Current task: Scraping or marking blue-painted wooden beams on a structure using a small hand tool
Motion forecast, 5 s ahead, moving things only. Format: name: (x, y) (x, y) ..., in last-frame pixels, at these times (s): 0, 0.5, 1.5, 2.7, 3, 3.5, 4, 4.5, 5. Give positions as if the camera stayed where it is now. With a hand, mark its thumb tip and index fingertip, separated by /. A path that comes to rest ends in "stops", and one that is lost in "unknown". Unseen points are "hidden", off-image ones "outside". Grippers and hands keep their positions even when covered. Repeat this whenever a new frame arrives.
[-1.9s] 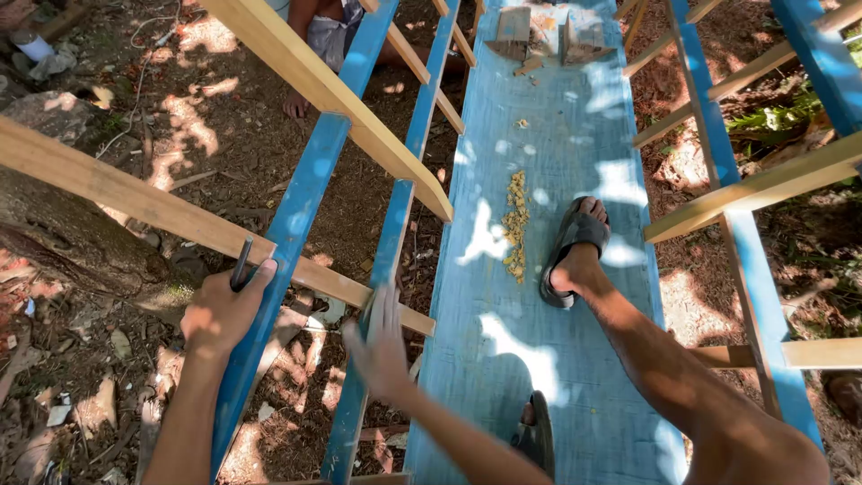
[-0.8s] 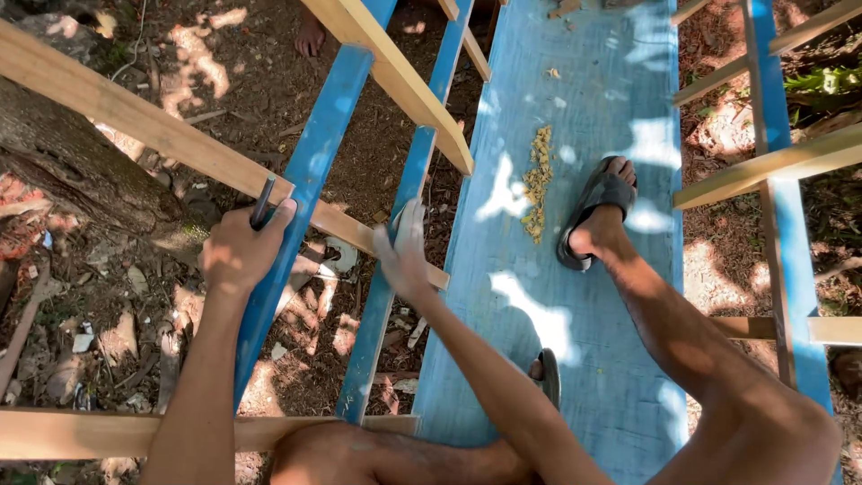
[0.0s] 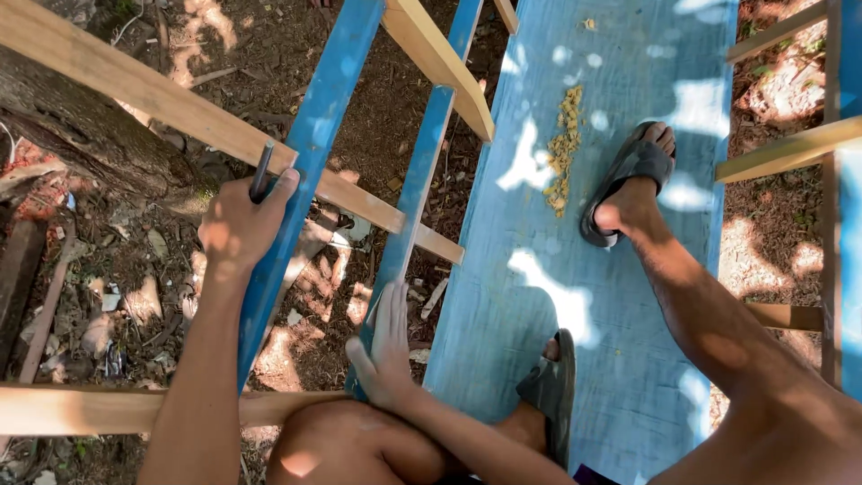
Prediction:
right hand: (351, 339)/(389, 284) (359, 261)/(401, 209) (408, 235)/(420, 203) (415, 283)/(454, 239) (431, 293)/(459, 246) (398, 278)/(437, 224) (396, 278)/(429, 225) (415, 284)/(449, 236) (401, 283)/(430, 227)

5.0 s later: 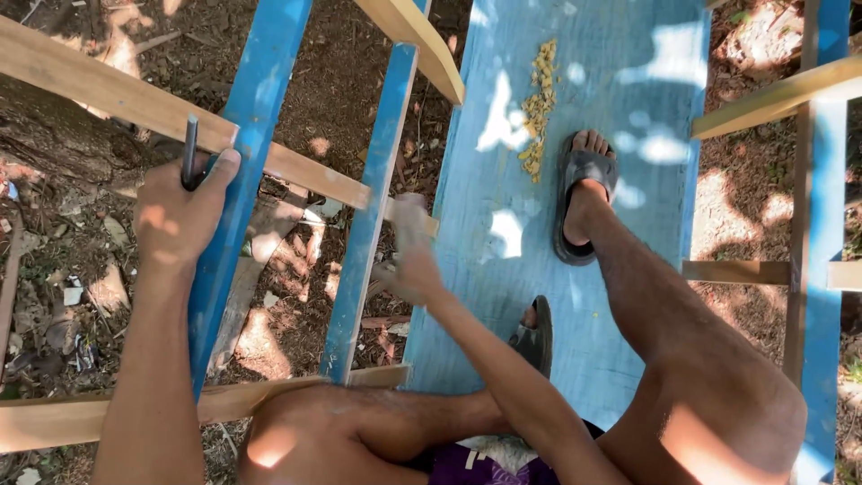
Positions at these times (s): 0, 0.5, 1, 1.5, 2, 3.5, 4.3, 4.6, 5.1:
left hand: (234, 154)/(223, 195) (227, 159)/(208, 206) (228, 164)/(225, 196) (228, 152)/(205, 202) (231, 153)/(205, 206) (235, 146)/(211, 199) (236, 158)/(223, 194) (232, 153)/(217, 197) (237, 159)/(217, 205)
right hand: (369, 265)/(396, 206) (369, 262)/(395, 201) (387, 228)/(378, 193) (423, 236)/(406, 212) (376, 239)/(388, 194) (411, 237)/(401, 195) (394, 247)/(382, 190) (384, 253)/(390, 184) (370, 238)/(366, 203)

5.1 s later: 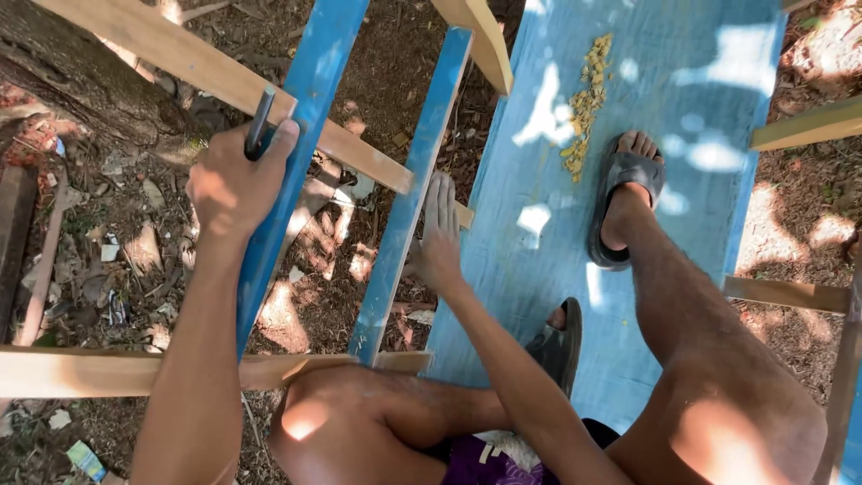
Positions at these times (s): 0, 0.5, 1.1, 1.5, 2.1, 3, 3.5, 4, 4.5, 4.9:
green-handled metal blade tool: (257, 131) (254, 129) (252, 129) (251, 132) (260, 152) (443, 265) (429, 260) (440, 240) (428, 259) (430, 258)
left hand: (293, 133)/(271, 178) (292, 132)/(262, 175) (293, 127)/(253, 179) (293, 130)/(264, 175) (298, 142)/(247, 132) (438, 233)/(405, 240) (433, 224)/(405, 215) (442, 218)/(409, 214) (437, 233)/(406, 210) (432, 227)/(406, 215)
right hand: (410, 223)/(411, 188) (414, 242)/(406, 197) (441, 242)/(442, 176) (428, 253)/(436, 194) (449, 220)/(444, 206) (450, 282)/(434, 271) (436, 276)/(431, 249) (451, 242)/(444, 216) (435, 268)/(428, 243) (437, 268)/(432, 244)

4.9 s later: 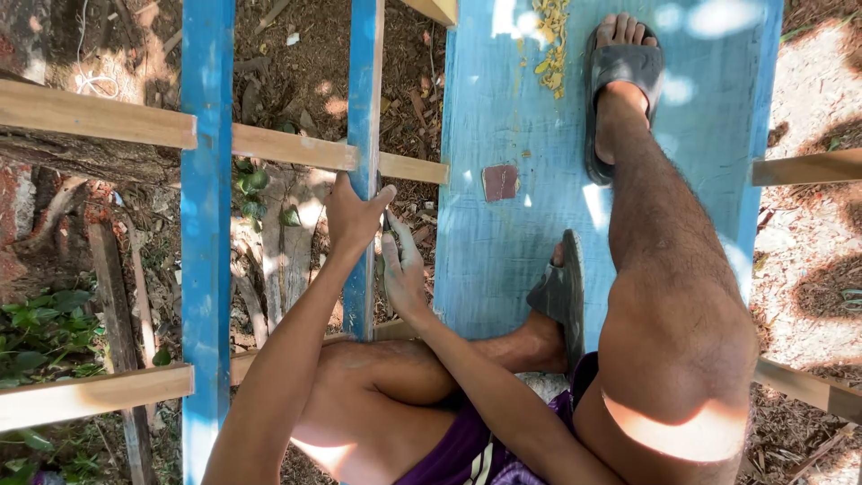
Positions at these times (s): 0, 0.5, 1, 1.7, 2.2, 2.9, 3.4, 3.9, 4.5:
green-handled metal blade tool: (385, 222) (386, 205) (388, 221) (392, 205) (407, 203) (405, 212) (413, 199) (423, 183) (399, 208)
left hand: (387, 190)/(361, 184) (394, 186)/(360, 182) (386, 188)/(373, 191) (404, 196)/(370, 193) (389, 199)/(371, 191) (390, 197)/(383, 185) (384, 192)/(380, 186) stops
right hand: (390, 231)/(389, 207) (387, 212)/(387, 189) (390, 220)/(390, 197) (396, 219)/(394, 197) (407, 202)/(401, 185) (405, 212)/(400, 195) (426, 191)/(395, 175) (417, 171)/(401, 175) (404, 206)/(400, 191)

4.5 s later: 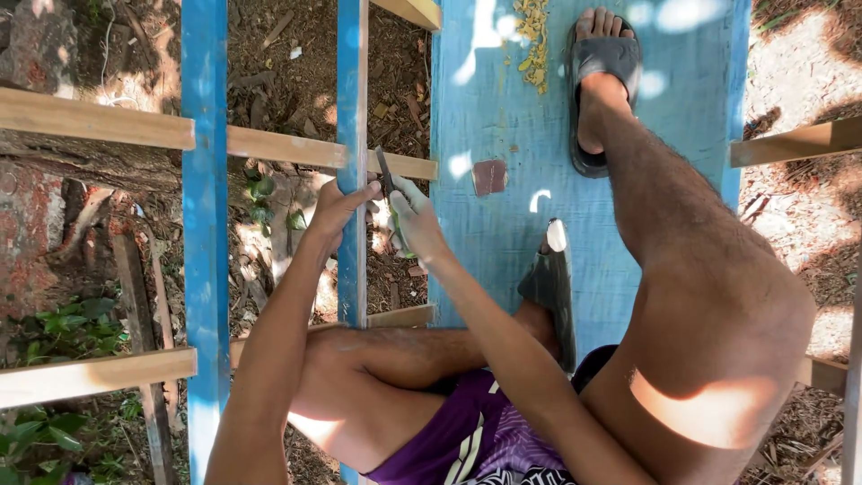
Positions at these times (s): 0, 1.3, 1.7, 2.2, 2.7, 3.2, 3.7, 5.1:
green-handled metal blade tool: (392, 197) (389, 181) (384, 184) (381, 177) (378, 176) (380, 172) (414, 130) (389, 125)
right hand: (396, 194)/(394, 181) (388, 170)/(384, 161) (389, 193)/(387, 180) (386, 188)/(385, 170) (380, 174)/(378, 162) (384, 185)/(384, 169) (393, 145)/(395, 147) (377, 129)/(373, 141)

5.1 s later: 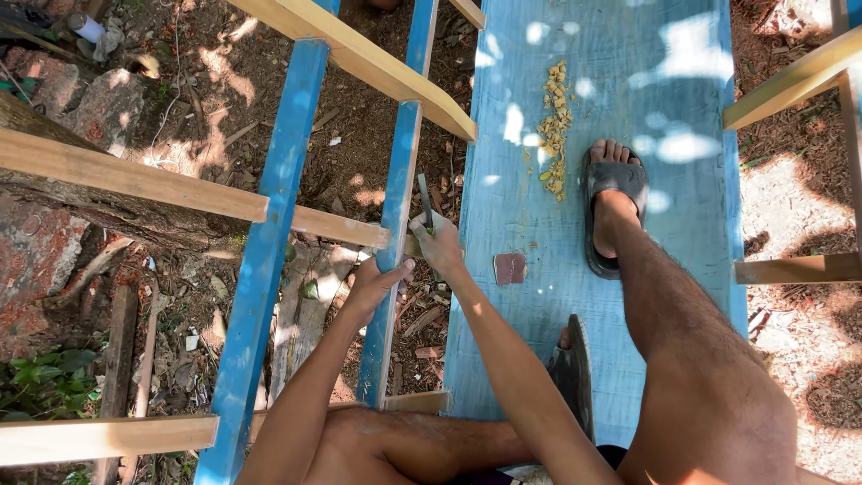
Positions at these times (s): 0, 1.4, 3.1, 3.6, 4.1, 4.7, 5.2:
green-handled metal blade tool: (428, 213) (430, 228) (464, 240) (472, 228) (489, 229) (476, 251) (420, 296)
left hand: (414, 261)/(410, 269) (414, 263)/(412, 263) (417, 234)/(418, 235) (414, 234)/(416, 235) (419, 220)/(426, 205) (405, 261)/(395, 255) (303, 249)/(243, 234)
right hand: (417, 216)/(412, 225) (430, 225)/(429, 222) (574, 207)/(548, 196) (602, 158)/(609, 139) (501, 221)/(499, 229) (472, 250)/(469, 246) (422, 306)/(425, 280)

